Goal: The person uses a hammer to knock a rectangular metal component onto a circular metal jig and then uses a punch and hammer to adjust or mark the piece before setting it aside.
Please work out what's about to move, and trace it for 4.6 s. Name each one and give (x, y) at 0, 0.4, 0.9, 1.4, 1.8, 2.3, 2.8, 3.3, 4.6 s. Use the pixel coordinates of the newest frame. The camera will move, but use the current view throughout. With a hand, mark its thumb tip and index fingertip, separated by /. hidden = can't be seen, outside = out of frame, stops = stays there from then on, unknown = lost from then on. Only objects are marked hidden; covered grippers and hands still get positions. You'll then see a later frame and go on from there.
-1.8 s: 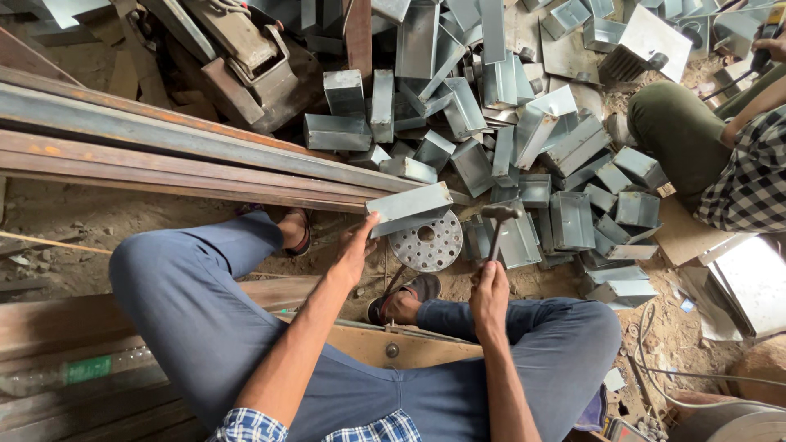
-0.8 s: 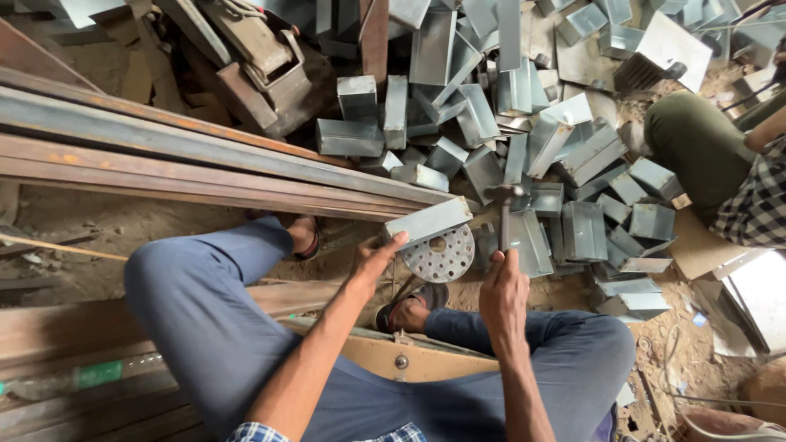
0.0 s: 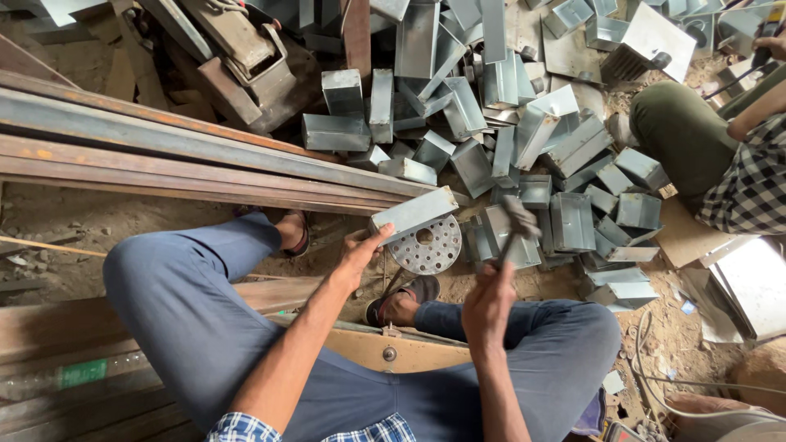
rectangular galvanized metal box: (414, 214) (413, 212) (412, 214) (413, 214) (419, 229) (421, 233) (420, 235) (410, 227) (431, 230)
ball-peen hammer: (511, 241) (496, 240) (505, 247) (473, 247) (466, 244) (448, 248) (436, 246) (474, 234) (461, 248)
left hand: (389, 231)/(388, 237) (390, 231)/(389, 237) (389, 232)/(387, 239) (401, 242)/(370, 212) (408, 263)/(381, 217) (407, 269)/(386, 225) (408, 270)/(384, 224) (411, 272)/(369, 227) (425, 268)/(402, 218)
right hand: (489, 266)/(485, 267) (483, 270)/(479, 275) (490, 273)/(486, 275) (468, 275)/(465, 284) (467, 274)/(464, 282) (445, 272)/(448, 272) (437, 269)/(444, 274) (468, 267)/(462, 278) (461, 276)/(460, 280)

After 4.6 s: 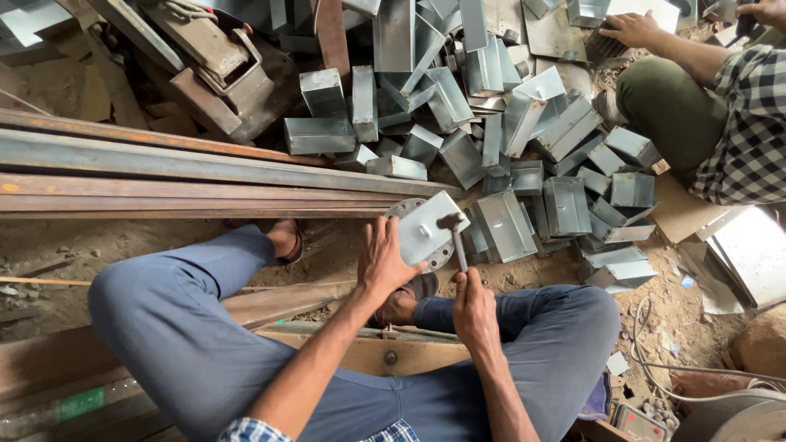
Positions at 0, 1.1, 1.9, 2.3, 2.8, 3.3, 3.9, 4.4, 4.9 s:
rectangular galvanized metal box: (426, 228) (429, 234) (430, 236) (422, 222) (421, 227) (417, 219) (416, 213) (407, 222) (415, 232)
ball-peen hammer: (458, 246) (450, 242) (468, 238) (477, 238) (432, 253) (430, 241) (463, 232) (462, 231) (475, 225)
left hand: (423, 268)/(396, 218) (426, 271)/(393, 220) (429, 268)/(397, 224) (429, 262)/(393, 221) (427, 258)/(390, 222) (422, 254)/(385, 219) (429, 251)/(412, 206) (384, 215)/(423, 193) (383, 256)/(412, 206)
right hand: (459, 273)/(459, 278) (450, 275)/(459, 267) (460, 272)/(461, 276) (474, 271)/(472, 280) (439, 284)/(443, 287) (447, 272)/(451, 271) (461, 258)/(462, 263) (462, 256)/(458, 259) (471, 253)/(463, 259)

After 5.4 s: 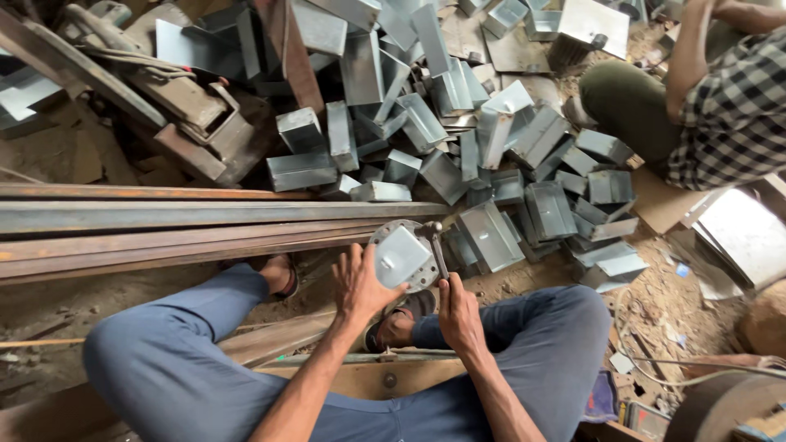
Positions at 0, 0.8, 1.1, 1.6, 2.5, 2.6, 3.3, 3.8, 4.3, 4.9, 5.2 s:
ball-peen hammer: (437, 254) (422, 264) (423, 263) (427, 260) (435, 257) (405, 276) (413, 260) (409, 257) (425, 250) (411, 266) (417, 270)
right hand: (442, 283)/(442, 282) (433, 292)/(431, 290) (432, 291)/(431, 291) (434, 286)/(433, 286) (439, 300)/(440, 265) (418, 314)/(411, 274) (428, 295)/(421, 261) (424, 290)/(419, 256) (437, 288)/(432, 252) (427, 308)/(424, 272) (428, 308)/(425, 271)

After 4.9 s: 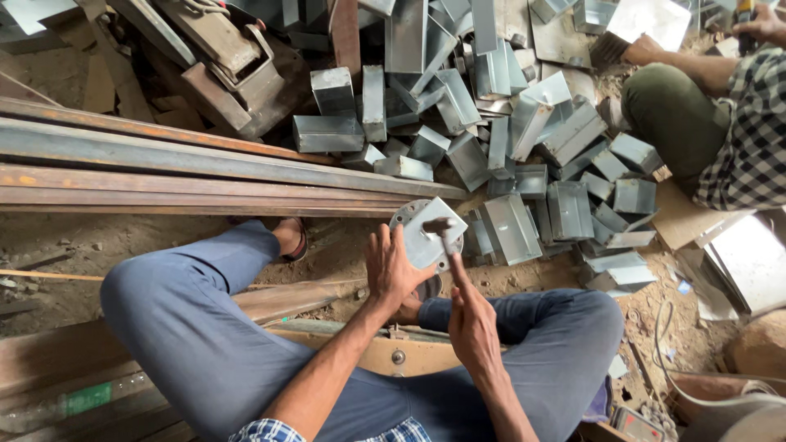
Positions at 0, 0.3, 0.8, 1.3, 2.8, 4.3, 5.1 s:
rectangular galvanized metal box: (431, 233) (433, 232) (434, 242) (438, 253) (432, 229) (436, 235) (429, 238)
ball-peen hammer: (447, 246) (450, 251) (497, 252) (500, 250) (442, 241) (498, 247) (469, 239)
left hand: (436, 269)/(402, 231) (436, 265)/(401, 224) (412, 238)/(421, 198) (417, 243)/(454, 232) (429, 264)/(402, 217) (435, 269)/(425, 240) (431, 272)/(400, 230)
right hand: (457, 289)/(461, 254) (456, 289)/(459, 253) (488, 284)/(505, 253) (493, 281)/(511, 251) (453, 275)/(450, 239) (490, 280)/(506, 251) (474, 281)/(478, 245)

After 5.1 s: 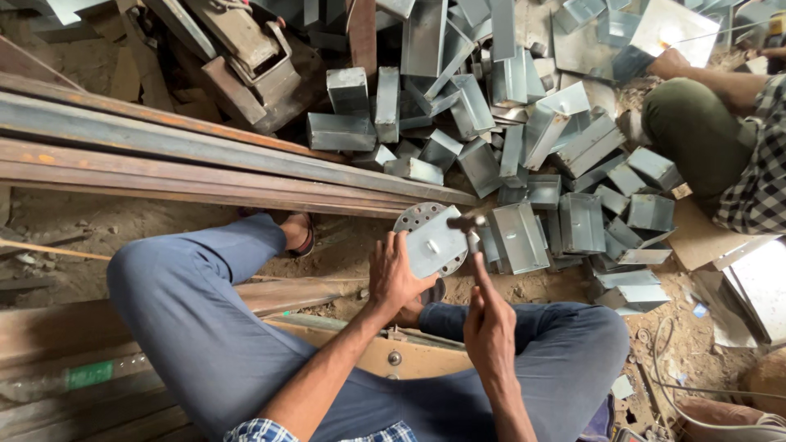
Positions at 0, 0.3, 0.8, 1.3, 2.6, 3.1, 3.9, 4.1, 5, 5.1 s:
ball-peen hammer: (474, 246) (454, 251) (493, 252) (482, 248) (467, 252) (454, 260) (481, 258) (451, 257) (455, 268) (461, 256)
right hand: (477, 288)/(483, 252) (465, 289)/(464, 256) (488, 285)/(501, 255) (485, 294)/(491, 261) (470, 292)/(479, 260) (459, 290)/(460, 284) (472, 291)/(475, 293) (454, 289)/(458, 287) (456, 299)/(461, 292) (463, 292)/(465, 288)

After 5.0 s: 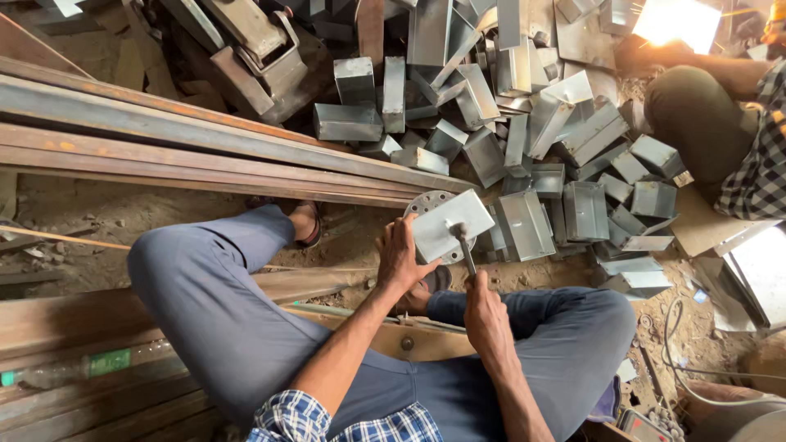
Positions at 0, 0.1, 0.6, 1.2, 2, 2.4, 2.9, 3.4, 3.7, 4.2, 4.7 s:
ball-peen hammer: (467, 254) (473, 242) (467, 230) (500, 235) (502, 222) (462, 226) (460, 235) (453, 242) (459, 243) (456, 245) (459, 249)
right hand: (468, 284)/(473, 277) (475, 277)/(477, 273) (467, 261)/(472, 263) (488, 266)/(488, 265) (493, 247)/(497, 257) (461, 254)/(468, 257) (459, 271)/(467, 273) (463, 286)/(464, 276) (463, 277)/(469, 276) (464, 277)/(469, 276) (470, 287)/(476, 275)

